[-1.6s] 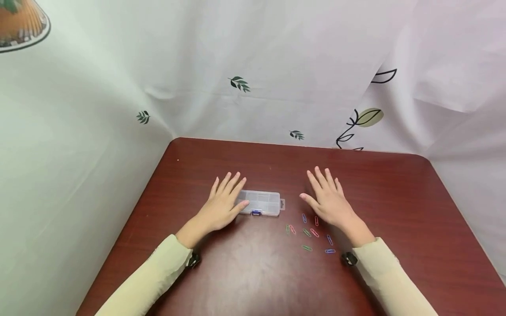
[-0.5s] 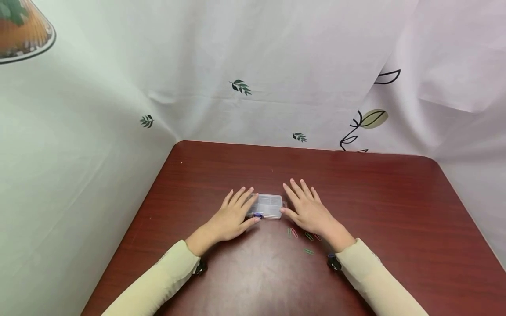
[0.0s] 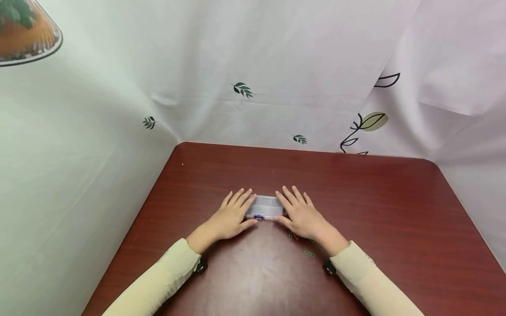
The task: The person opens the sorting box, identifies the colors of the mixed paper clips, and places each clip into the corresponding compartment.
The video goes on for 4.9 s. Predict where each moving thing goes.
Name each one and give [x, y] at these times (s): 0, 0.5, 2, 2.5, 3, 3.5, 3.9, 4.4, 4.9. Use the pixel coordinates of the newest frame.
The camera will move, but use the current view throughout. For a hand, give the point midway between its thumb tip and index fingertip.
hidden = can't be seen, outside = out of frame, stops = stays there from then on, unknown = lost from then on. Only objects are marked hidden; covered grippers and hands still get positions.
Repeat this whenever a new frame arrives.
right hand: [273, 207] [271, 211] [259, 202] [258, 206] [258, 205] [257, 205] [260, 210] [264, 208] [264, 213]

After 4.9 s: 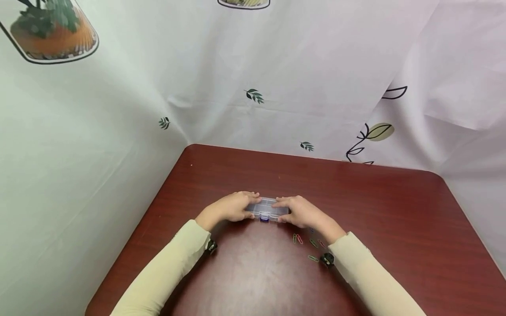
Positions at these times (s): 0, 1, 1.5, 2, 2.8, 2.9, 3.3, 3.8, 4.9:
right hand: [271, 215] [271, 217] [271, 218] [273, 216] [273, 206] [274, 204] [276, 198] [277, 191] [279, 183]

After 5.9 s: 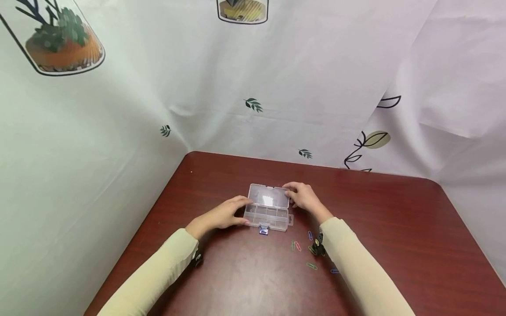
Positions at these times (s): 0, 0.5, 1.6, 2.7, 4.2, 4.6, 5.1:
red paper clip: [322, 239] [322, 239] [322, 239] [322, 239] [322, 235] [319, 230] [311, 225]
right hand: [281, 191] [283, 192] [311, 202] [321, 238] [326, 239] [324, 234] [317, 228]

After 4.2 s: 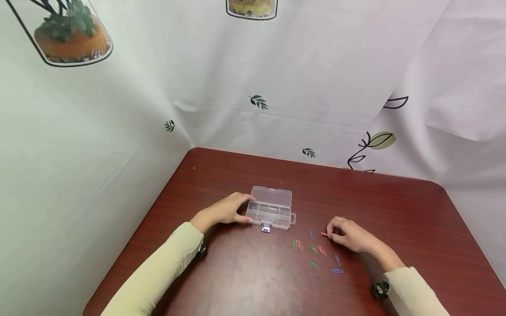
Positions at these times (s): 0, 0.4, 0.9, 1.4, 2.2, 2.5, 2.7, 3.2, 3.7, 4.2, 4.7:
red paper clip: [325, 234] [322, 229] [314, 224] [306, 219] [294, 214] [290, 214] [289, 214] [288, 212] [284, 226] stops
right hand: [329, 239] [327, 234] [320, 228] [310, 222] [296, 217] [292, 216] [290, 216] [286, 216] [288, 216] [296, 219] [312, 223]

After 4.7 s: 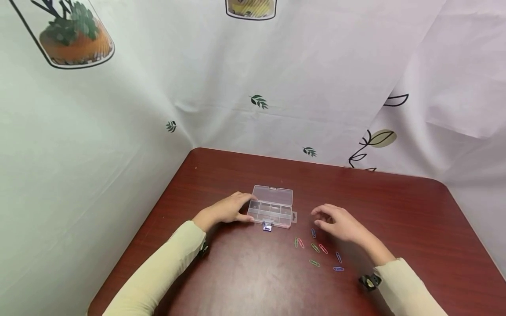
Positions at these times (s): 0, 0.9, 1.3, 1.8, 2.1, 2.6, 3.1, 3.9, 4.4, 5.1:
red paper clip: [323, 248] [323, 248] [323, 248] [322, 249] [323, 248] [324, 244] [324, 240] [318, 227] [308, 223] [300, 218]
right hand: [313, 222] [326, 246] [325, 251] [324, 254] [326, 253] [328, 252] [329, 244] [321, 230] [310, 226] [301, 220]

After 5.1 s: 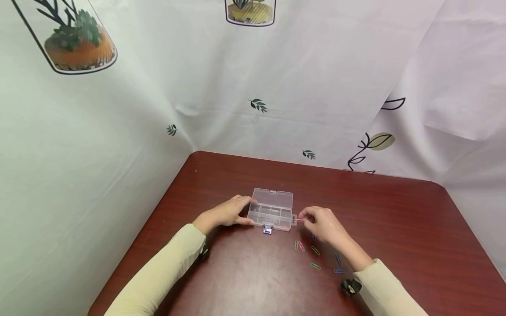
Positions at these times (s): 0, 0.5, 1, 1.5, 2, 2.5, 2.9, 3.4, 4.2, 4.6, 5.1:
red paper clip: [300, 220] [292, 217] [290, 216] [285, 223] stops
right hand: [300, 222] [293, 221] [291, 219] [296, 224] [304, 233] [307, 243] [305, 249] [303, 253] [304, 252] [306, 254] [306, 243]

